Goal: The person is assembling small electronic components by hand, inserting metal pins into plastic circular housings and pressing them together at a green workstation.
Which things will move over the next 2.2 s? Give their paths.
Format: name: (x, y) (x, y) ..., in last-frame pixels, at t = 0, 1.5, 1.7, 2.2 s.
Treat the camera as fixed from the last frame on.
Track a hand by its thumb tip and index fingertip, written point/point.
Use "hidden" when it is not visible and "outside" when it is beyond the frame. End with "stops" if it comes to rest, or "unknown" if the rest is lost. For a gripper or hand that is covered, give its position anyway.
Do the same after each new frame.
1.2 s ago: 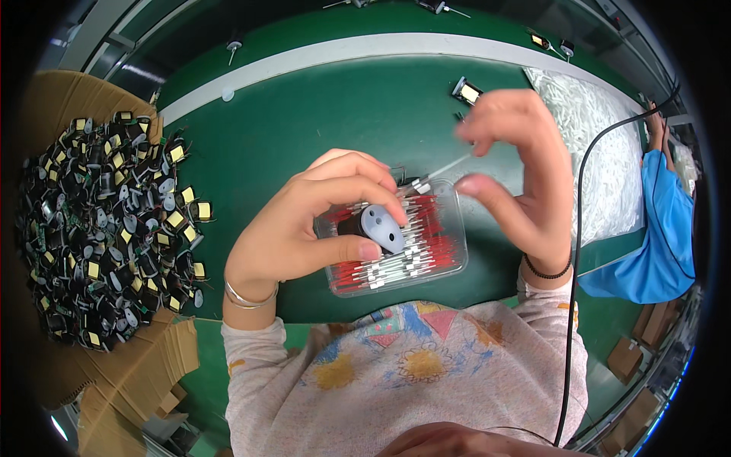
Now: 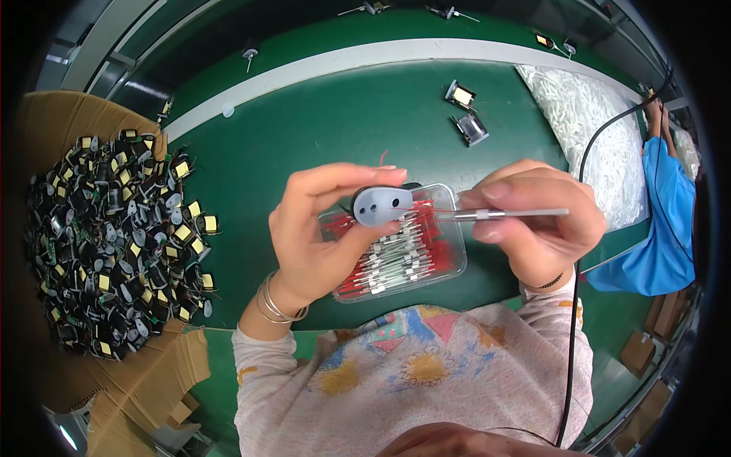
black component housing with gray oval cap: (380, 206) (380, 214) (389, 224) (391, 218)
thin metal pin with white collar and red wires: (493, 214) (418, 238) (415, 225) hidden
left hand: (397, 220)/(371, 167) (387, 214)/(369, 194) (393, 232)/(381, 201) (387, 230)/(372, 224)
right hand: (479, 219)/(497, 185) (438, 260)/(444, 240) (435, 234)/(433, 212) (444, 226)/(424, 210)

